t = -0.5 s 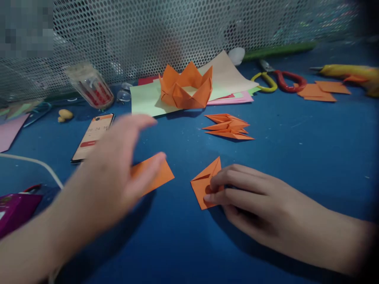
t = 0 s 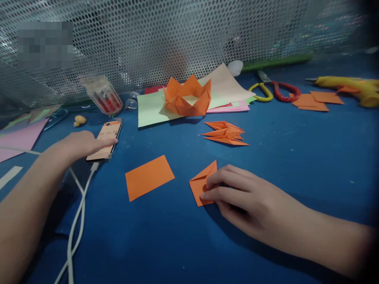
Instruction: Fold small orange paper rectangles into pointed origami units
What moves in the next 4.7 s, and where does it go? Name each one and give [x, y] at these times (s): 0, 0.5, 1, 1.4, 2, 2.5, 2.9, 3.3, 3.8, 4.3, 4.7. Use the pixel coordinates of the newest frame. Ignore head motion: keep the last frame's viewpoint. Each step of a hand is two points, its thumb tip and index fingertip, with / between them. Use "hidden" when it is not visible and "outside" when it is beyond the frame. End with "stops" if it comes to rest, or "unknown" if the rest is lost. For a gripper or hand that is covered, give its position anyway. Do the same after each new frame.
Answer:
left hand: [112, 134]/[104, 133] [114, 141]/[112, 136] [142, 142]/[142, 135] [200, 219]/[207, 206] [192, 219]/[201, 200] [191, 216]/[199, 203] [193, 214]/[199, 205] [194, 216]/[201, 204] [189, 215]/[201, 208] [190, 213]/[198, 207] [203, 219]/[216, 189]
right hand: [217, 189]/[202, 204] [218, 191]/[202, 204] [214, 195]/[201, 205] [221, 197]/[212, 204] [217, 191]/[211, 201] [206, 186]/[210, 200] [215, 195]/[211, 206] [223, 199]/[212, 211] [203, 188]/[207, 200] [200, 184]/[207, 199] [199, 184]/[208, 191]

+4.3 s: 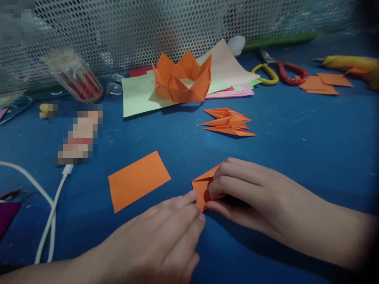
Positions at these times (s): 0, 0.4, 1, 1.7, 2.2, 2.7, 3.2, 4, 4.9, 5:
folded orange origami unit: [205, 187] [207, 185] [209, 184] [208, 185] [215, 183] [216, 194] [219, 201] [223, 212] stops
left hand: [195, 233]/[203, 217] [209, 234]/[224, 194] [200, 233]/[208, 212] [202, 234]/[210, 208] [191, 229]/[195, 191] [208, 250]/[206, 201] [210, 259]/[204, 207] [206, 279]/[209, 206] outside/[208, 211] outside/[207, 212]
right hand: [206, 191]/[215, 208] [206, 191]/[215, 197] [214, 182]/[224, 198] [222, 179]/[225, 189] [226, 185]/[200, 178] [212, 173]/[191, 169] [197, 176]/[207, 188] unknown

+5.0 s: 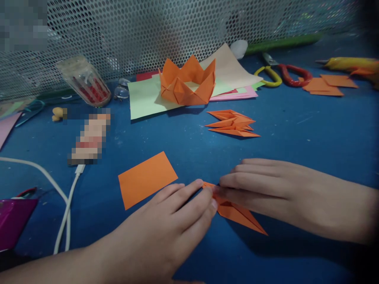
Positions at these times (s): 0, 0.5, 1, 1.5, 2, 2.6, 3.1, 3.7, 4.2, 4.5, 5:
folded orange origami unit: [231, 209] [235, 213] [237, 218] [237, 216] [237, 210] [236, 209] [233, 206] [215, 191] [214, 185] [215, 184] [219, 184]
left hand: outside/[214, 209] [122, 132]/[93, 103] [108, 130]/[98, 123] [113, 124]/[100, 106] [198, 208]/[216, 201] [200, 221]/[213, 197] [204, 228]/[213, 195] [222, 274]/[232, 237] [194, 219]/[206, 197] [198, 221]/[206, 201] [206, 189]/[205, 207]
right hand: [244, 193]/[219, 204] [242, 204]/[227, 209] [250, 212]/[221, 210] [242, 201]/[209, 196] [229, 186]/[234, 204] [238, 191]/[225, 212] unknown

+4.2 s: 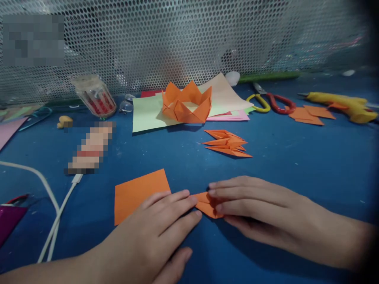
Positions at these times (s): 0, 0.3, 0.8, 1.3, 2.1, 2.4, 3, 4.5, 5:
left hand: [187, 239]/[201, 216] [190, 240]/[201, 219] [200, 207]/[199, 226] [185, 196]/[187, 216] [178, 195]/[184, 213] [176, 196]/[184, 208] [170, 195]/[187, 217] [195, 207]/[199, 214] [198, 215]/[204, 210]
right hand: [227, 211]/[217, 217] [228, 204]/[221, 216] [222, 210]/[220, 219] [220, 196]/[222, 215] [216, 195]/[227, 215] [217, 195]/[232, 205] [218, 195]/[211, 214] [235, 204]/[229, 221] [241, 203]/[226, 216]

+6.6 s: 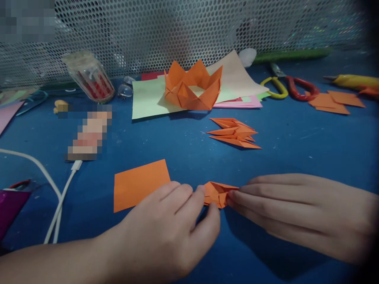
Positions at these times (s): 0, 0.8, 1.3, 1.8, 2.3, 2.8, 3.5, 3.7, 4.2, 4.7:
folded orange origami unit: [217, 194] [217, 196] [216, 196] [217, 194] [216, 192] [217, 192] [213, 194] [212, 197] [216, 207] [216, 208]
left hand: [209, 210]/[212, 208] [207, 214]/[207, 207] [203, 210]/[201, 214] [208, 213]/[206, 211] [207, 209]/[207, 205] [204, 221]/[208, 208] [202, 208]/[206, 203] [196, 195]/[200, 206] [196, 193]/[207, 207] [195, 195]/[209, 206]
right hand: [267, 215]/[228, 221] [259, 214]/[232, 218] [266, 214]/[229, 212] [275, 212]/[232, 210] [252, 205]/[225, 215] [244, 180]/[219, 183] [223, 184]/[207, 187] [221, 187]/[214, 196] [222, 190]/[212, 202] [217, 193]/[205, 201]

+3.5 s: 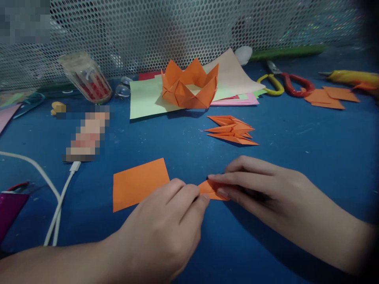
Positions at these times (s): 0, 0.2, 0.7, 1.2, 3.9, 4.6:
folded orange origami unit: [211, 190] [209, 193] [214, 203] [214, 204] [218, 203] [228, 204]
left hand: [199, 204]/[204, 200] [194, 192]/[198, 203] [194, 190]/[205, 204] [193, 191]/[207, 202] [199, 212]/[200, 217] [204, 221]/[208, 217]
right hand: [220, 180]/[205, 184] [219, 184]/[212, 192] [219, 186]/[210, 198] [214, 189]/[203, 198] [237, 199]/[232, 215] [225, 207]/[218, 200]

